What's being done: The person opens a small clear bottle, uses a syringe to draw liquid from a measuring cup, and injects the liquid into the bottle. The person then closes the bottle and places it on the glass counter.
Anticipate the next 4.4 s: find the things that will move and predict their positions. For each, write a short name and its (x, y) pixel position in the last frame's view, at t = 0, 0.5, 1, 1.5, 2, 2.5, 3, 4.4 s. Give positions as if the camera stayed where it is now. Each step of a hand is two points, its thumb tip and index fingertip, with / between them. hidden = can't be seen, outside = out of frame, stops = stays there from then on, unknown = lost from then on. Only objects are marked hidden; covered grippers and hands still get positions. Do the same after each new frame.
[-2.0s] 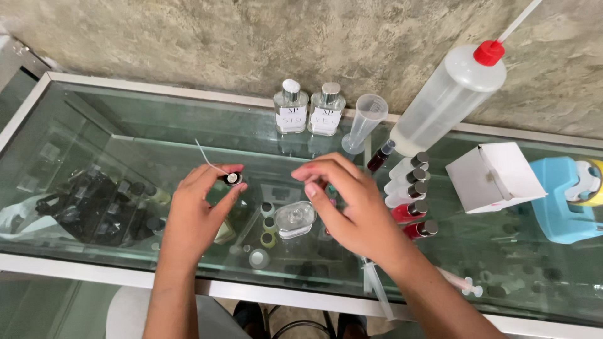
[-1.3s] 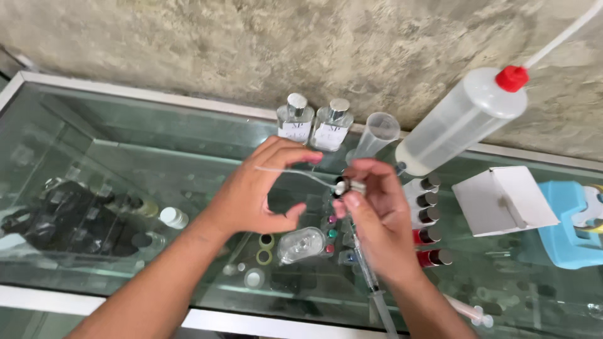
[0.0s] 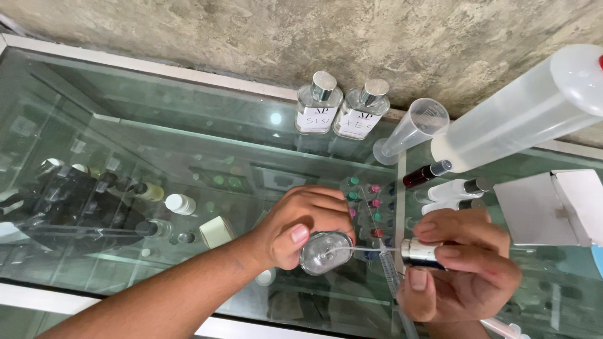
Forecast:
clear glass perfume bottle: (326, 252) (313, 232) (320, 228) (321, 227) (323, 226) (319, 228) (321, 236) (323, 243)
silver spray cap with dip tube: (423, 253) (330, 222) (334, 222) (331, 221) (336, 224) (332, 221) (338, 228) (346, 233)
left hand: (309, 223)/(347, 248) (297, 203)/(313, 218) (345, 282)/(331, 217) (343, 247)/(332, 215) (337, 248)/(334, 216) (343, 245)/(336, 222) (335, 255)/(347, 231) (342, 257)/(347, 240)
right hand: (426, 265)/(450, 256) (325, 239)/(334, 226) (331, 235)/(336, 225) (337, 235)/(338, 226) (324, 239)/(341, 230) (344, 231)/(335, 227) (343, 245)/(342, 244) (363, 245)/(350, 244)

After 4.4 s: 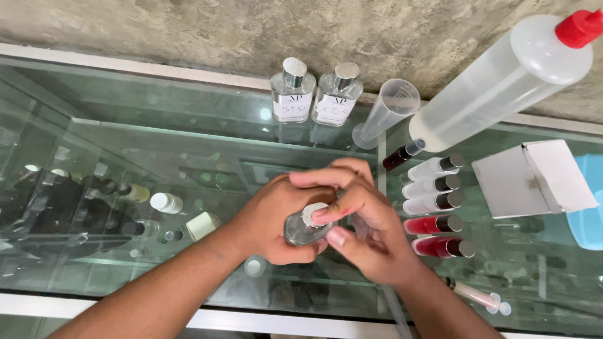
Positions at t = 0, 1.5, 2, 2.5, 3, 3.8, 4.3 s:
silver spray cap with dip tube: (316, 215) (321, 218) (321, 216) (311, 211) (314, 210) (327, 221) (314, 212)
left hand: (319, 240)/(323, 223) (320, 248)/(330, 221) (320, 245)/(315, 229) (318, 240)/(334, 219) (319, 236)/(333, 213) (322, 247)/(323, 219) (318, 243)/(339, 208)
right hand: (332, 225)/(320, 225) (301, 244)/(318, 226) (308, 248)/(311, 231) (318, 228)/(306, 212) (315, 226)/(301, 206) (297, 236)/(321, 214) (310, 242)/(311, 230)

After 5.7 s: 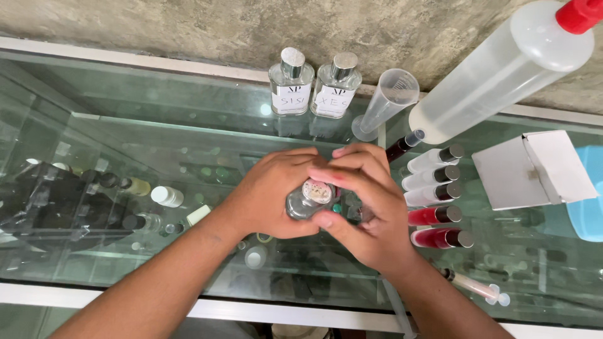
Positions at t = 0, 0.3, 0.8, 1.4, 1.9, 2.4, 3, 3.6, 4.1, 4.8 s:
clear glass perfume bottle: (304, 202) (294, 184) (288, 171) (257, 133) (236, 100) (233, 88) stops
silver spray cap with dip tube: (317, 192) (302, 172) (287, 159) (249, 110) (226, 71) (223, 57) stops
clear plastic measuring cup: (385, 104) (385, 104) (385, 104) (385, 104) (385, 104) (385, 104) (385, 104) (385, 104) (383, 106) (309, 167)
clear syringe with needle: (393, 297) (393, 297) (393, 297) (393, 297) (393, 297) (393, 297) (393, 297) (393, 297) (393, 297) (399, 281)
left hand: (332, 215)/(324, 188) (309, 195)/(303, 168) (299, 190)/(294, 153) (269, 148)/(263, 116) (246, 115)/(229, 65) (243, 99)/(213, 52) (179, 84)/(155, 50) (377, 149)/(389, 109) (398, 124)/(387, 114) (313, 197)/(306, 183)
right hand: (319, 214)/(315, 172) (335, 190)/(323, 168) (336, 180)/(324, 167) (330, 180)/(316, 177) (324, 184)/(310, 183) (318, 188)/(306, 187) (401, 266)/(388, 255) (395, 309)/(383, 289) (395, 311)/(387, 286) (394, 311)/(381, 277)

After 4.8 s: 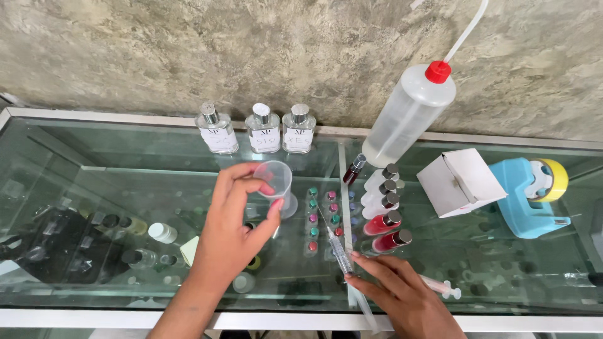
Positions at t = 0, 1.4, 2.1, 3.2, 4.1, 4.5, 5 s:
clear plastic measuring cup: (277, 187) (258, 262) (271, 271) (289, 281) (295, 275) stops
clear syringe with needle: (344, 263) (351, 147) (320, 164) (312, 160) (315, 165) (318, 168) (313, 172)
left hand: (277, 206)/(271, 194) (254, 260)/(276, 227) (271, 276)/(288, 244) (288, 269)/(306, 246) (288, 258)/(308, 238) stops
right hand: (359, 306)/(347, 278) (373, 135)/(363, 125) (371, 115)/(346, 176) (333, 132)/(303, 136) (323, 157)/(334, 118) (323, 159)/(338, 116) (319, 164)/(328, 122)

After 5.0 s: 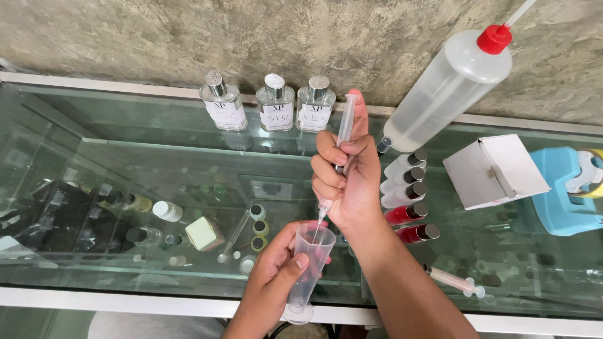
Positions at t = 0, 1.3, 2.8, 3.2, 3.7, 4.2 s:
clear plastic measuring cup: (308, 268) (304, 238) (305, 243) stops
left hand: (306, 254)/(323, 228) (297, 218)/(322, 199) (298, 228)/(320, 204) stops
right hand: (340, 147)/(354, 99) (343, 141)/(359, 96) (349, 142)/(366, 99) (349, 142)/(367, 100) stops

